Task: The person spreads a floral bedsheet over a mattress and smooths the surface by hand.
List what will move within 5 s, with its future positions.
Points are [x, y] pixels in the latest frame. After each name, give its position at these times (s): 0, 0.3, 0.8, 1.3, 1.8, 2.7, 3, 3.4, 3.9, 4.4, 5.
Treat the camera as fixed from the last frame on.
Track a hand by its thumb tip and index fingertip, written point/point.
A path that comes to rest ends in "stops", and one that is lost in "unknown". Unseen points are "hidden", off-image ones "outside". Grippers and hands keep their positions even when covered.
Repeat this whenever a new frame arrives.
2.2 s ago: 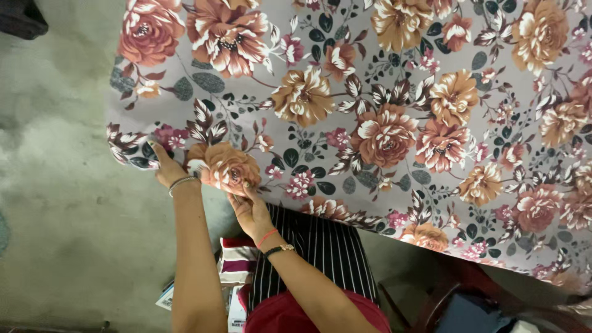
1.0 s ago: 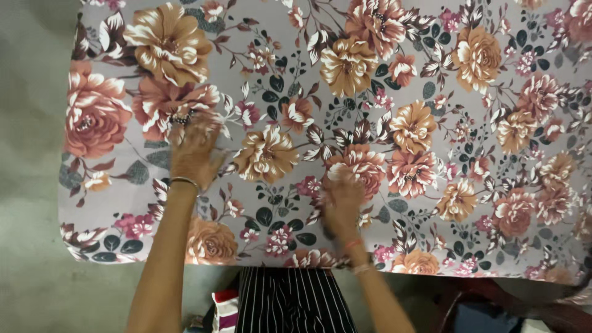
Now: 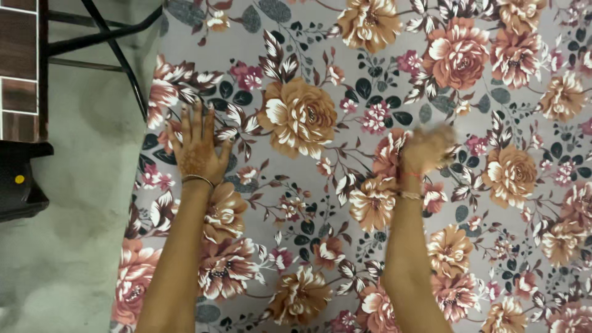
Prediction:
grey floral bedsheet: [370, 176] [373, 154] [344, 103] [337, 98] [342, 114] [336, 146] [324, 161] [320, 183] [301, 214] [285, 238] [276, 265]
left hand: [230, 138]/[211, 105] [216, 146]/[186, 118] [197, 143]/[172, 113] [217, 37]/outside [245, 58]/[220, 12] [202, 190]/[173, 166] [199, 163]/[173, 137] [204, 131]/[181, 102] [150, 244]/[120, 218] [121, 276]/[117, 293] [135, 324]/[112, 307]
right hand: [417, 129]/[444, 127] [218, 144]/[210, 122] [361, 4]/outside [355, 19]/[373, 2] outside [229, 139]/[217, 115] [259, 153]/[256, 126] [275, 135]/[281, 113] [208, 226]/[200, 203] [109, 261]/[120, 249] [208, 278]/[209, 253]

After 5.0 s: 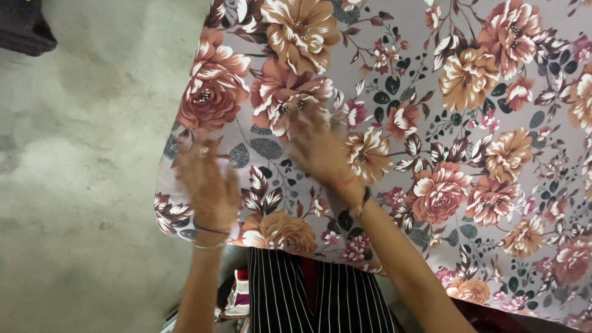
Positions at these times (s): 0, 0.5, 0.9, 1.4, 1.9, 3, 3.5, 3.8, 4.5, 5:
grey floral bedsheet: [393, 139] [386, 146] [389, 154] [403, 149] [415, 142] [418, 123] [410, 127] [413, 133] [425, 125] [451, 109]
left hand: [236, 163]/[219, 137] [230, 188]/[203, 164] [192, 182]/[166, 189] [186, 201]/[193, 199] [185, 190]/[197, 196] [278, 179]/[265, 152] [268, 177]/[258, 151] [252, 173]/[240, 149] [254, 173]/[243, 147] [350, 109]/[354, 72]
right hand: [297, 147]/[302, 122] [306, 160]/[309, 134] [267, 249]/[253, 229] [271, 258]/[265, 248] [319, 237]/[308, 238] [375, 100]/[397, 77] [364, 91]/[387, 62] [263, 220]/[252, 202] [274, 230]/[258, 206] [368, 81]/[394, 60]

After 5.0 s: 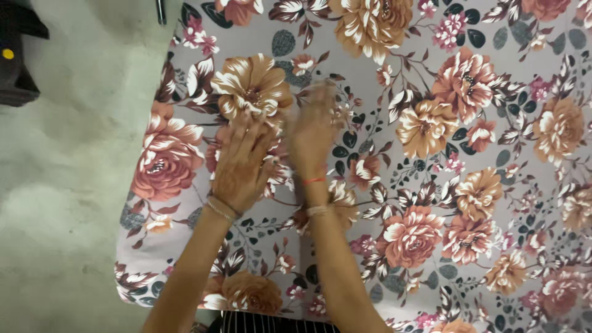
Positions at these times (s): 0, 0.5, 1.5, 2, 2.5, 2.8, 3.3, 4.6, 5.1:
grey floral bedsheet: [379, 157] [404, 134] [420, 83] [434, 64] [449, 34] [453, 44] [454, 85] [364, 198] [341, 221]
left hand: [272, 162]/[272, 127] [307, 60]/[302, 11] [277, 91]/[261, 50] outside outside outside [319, 52]/[313, 2] [260, 126]/[242, 85] [205, 203]/[204, 168]
right hand: [304, 127]/[327, 107] [411, 83]/[438, 67] outside outside outside outside outside [344, 106]/[364, 81] [188, 273]/[181, 250]

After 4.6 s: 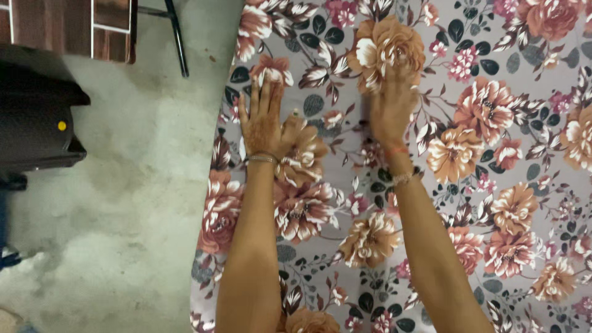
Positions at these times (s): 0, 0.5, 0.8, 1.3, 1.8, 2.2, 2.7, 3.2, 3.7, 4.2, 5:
grey floral bedsheet: [402, 166] [383, 190] [367, 198] [351, 201] [352, 212] [371, 216] [402, 207] [436, 191] [454, 164] [464, 131] [517, 29]
left hand: [297, 110]/[279, 75] [249, 192]/[246, 157] [232, 230]/[213, 198] [176, 255]/[160, 227] [238, 257]/[235, 231] [250, 264]/[251, 239] [342, 244]/[345, 218] [366, 204]/[366, 179] [402, 166]/[391, 139] [471, 83]/[471, 56] [513, 30]/outside
right hand: [372, 84]/[388, 60] [241, 259]/[233, 237] [263, 126]/[274, 96] [247, 254]/[238, 229] outside/[219, 315] [354, 211]/[374, 186] [305, 325]/[300, 309] [439, 255]/[467, 247] [463, 188]/[485, 177] [473, 99]/[489, 82] outside

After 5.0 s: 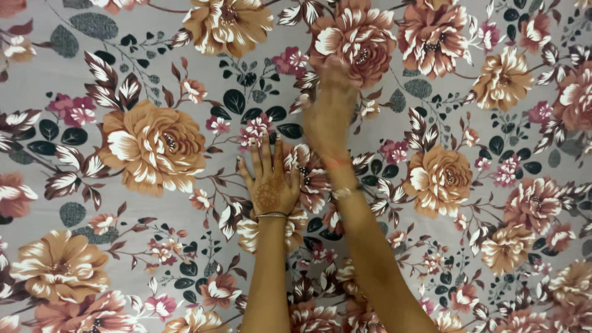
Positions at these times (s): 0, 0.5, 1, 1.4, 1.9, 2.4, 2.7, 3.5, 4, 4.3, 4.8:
grey floral bedsheet: [296, 166] [298, 136] [296, 141] [320, 162] [315, 198] [322, 248] [335, 298] [357, 326] outside outside [355, 331]
left hand: [295, 166]/[276, 135] [293, 167]/[274, 139] [294, 167]/[273, 137] [288, 167]/[268, 138] [287, 163]/[264, 134] [286, 168]/[264, 137] [318, 250]/[311, 214] outside outside outside outside
right hand: [302, 99]/[326, 67] [344, 17]/[383, 6] outside [273, 96]/[287, 59] [344, 186]/[371, 169] [387, 237]/[415, 229] [359, 277]/[358, 250] outside outside outside outside

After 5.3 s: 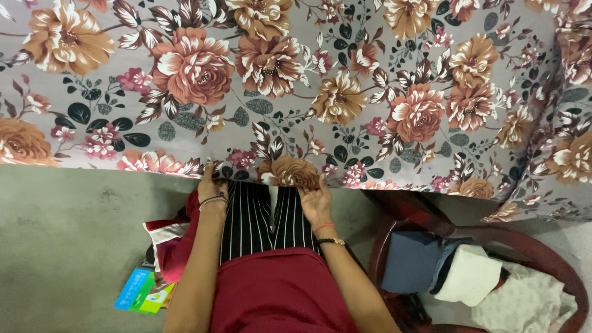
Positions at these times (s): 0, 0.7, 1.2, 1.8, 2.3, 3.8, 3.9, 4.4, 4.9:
grey floral bedsheet: [301, 93] [314, 72] [348, 44] [397, 1] outside outside outside outside [408, 19]
left hand: [210, 163]/[213, 163] [272, 156]/[263, 145] [304, 149]/[300, 122] outside outside outside outside outside outside
right hand: [322, 177]/[311, 172] [315, 126]/[317, 99] [350, 66]/[354, 39] outside outside outside outside outside outside

